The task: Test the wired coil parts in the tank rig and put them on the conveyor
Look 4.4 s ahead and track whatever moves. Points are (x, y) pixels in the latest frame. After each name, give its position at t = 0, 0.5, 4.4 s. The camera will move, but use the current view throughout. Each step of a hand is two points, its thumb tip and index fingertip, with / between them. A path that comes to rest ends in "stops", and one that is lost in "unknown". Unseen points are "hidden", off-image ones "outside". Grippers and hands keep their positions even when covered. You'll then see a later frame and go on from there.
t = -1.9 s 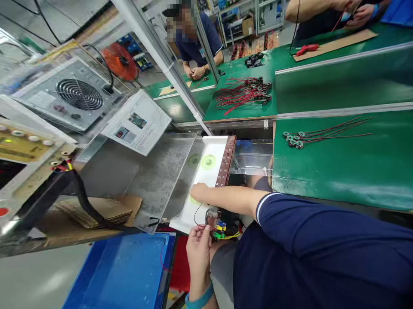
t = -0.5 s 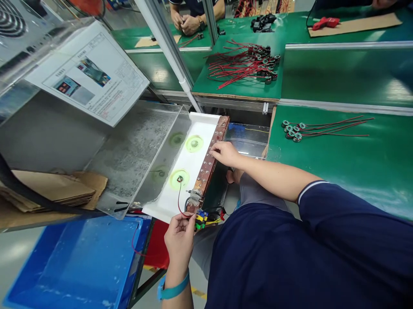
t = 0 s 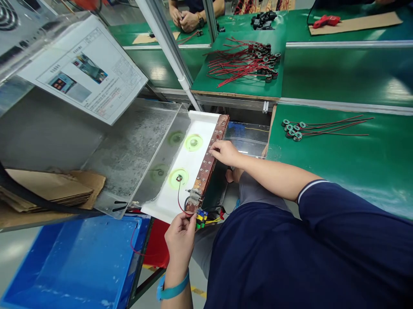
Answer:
coil part with red and black wires: (179, 179) (178, 178) (272, 69)
right hand: (211, 151)/(211, 153) (211, 152)/(211, 153) (272, 78)/(272, 73)

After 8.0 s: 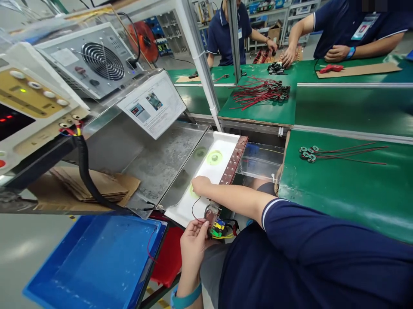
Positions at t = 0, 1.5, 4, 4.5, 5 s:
coil part with red and black wires: (196, 199) (202, 186) (210, 181) (204, 183) (195, 189)
left hand: (209, 221)/(204, 222) (215, 221)/(211, 223) (220, 215)/(213, 226) (217, 219)/(213, 227) (206, 219)/(206, 224)
right hand: (195, 191)/(196, 189) (229, 169)/(228, 169) unknown

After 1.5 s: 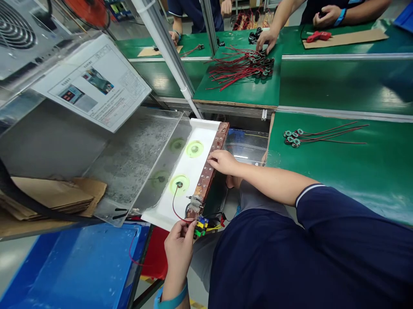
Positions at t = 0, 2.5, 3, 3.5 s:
coil part with red and black wires: (179, 185) (188, 178) (181, 181) (169, 190)
left hand: (195, 222)/(193, 223) (200, 216)/(195, 226) (197, 219)/(195, 227) (185, 221)/(186, 226)

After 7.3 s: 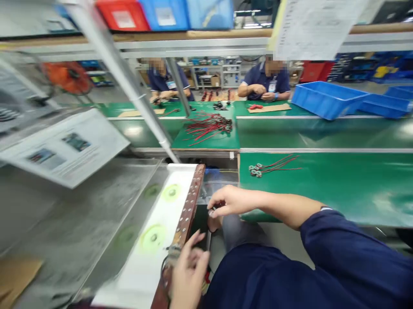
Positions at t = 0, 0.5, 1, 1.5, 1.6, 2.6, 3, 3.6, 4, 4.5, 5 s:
coil part with red and black wires: (212, 210) (128, 265) (153, 248) (151, 259) (148, 258) (156, 236) stops
left hand: (203, 253)/(196, 238) (162, 277)/(146, 277) (179, 285)/(186, 282) (163, 293)/(165, 286) (162, 295)/(162, 290) (171, 277)/(166, 287) (166, 278)/(162, 287) (170, 280)/(167, 285) (173, 279)/(172, 288) stops
right hand: (213, 216)/(208, 211) (106, 280)/(112, 271) unknown

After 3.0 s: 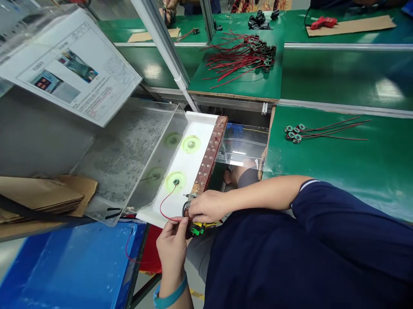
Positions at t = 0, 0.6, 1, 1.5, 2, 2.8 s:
left hand: (186, 218)/(184, 221) (189, 220)/(188, 222) (192, 221)/(191, 225) stops
right hand: (193, 221)/(194, 219) (193, 220)/(195, 218) (196, 179)/(196, 180) (199, 170)/(199, 171) stops

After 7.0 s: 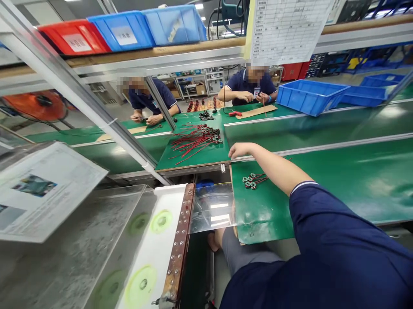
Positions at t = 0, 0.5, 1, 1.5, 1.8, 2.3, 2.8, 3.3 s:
coil part with red and black wires: hidden (249, 166) (224, 169) (126, 285) outside outside (133, 300) (138, 292)
right hand: (233, 159)/(230, 156) (253, 170)/(247, 167) (225, 174)/(220, 171) (126, 288)/(127, 282) unknown

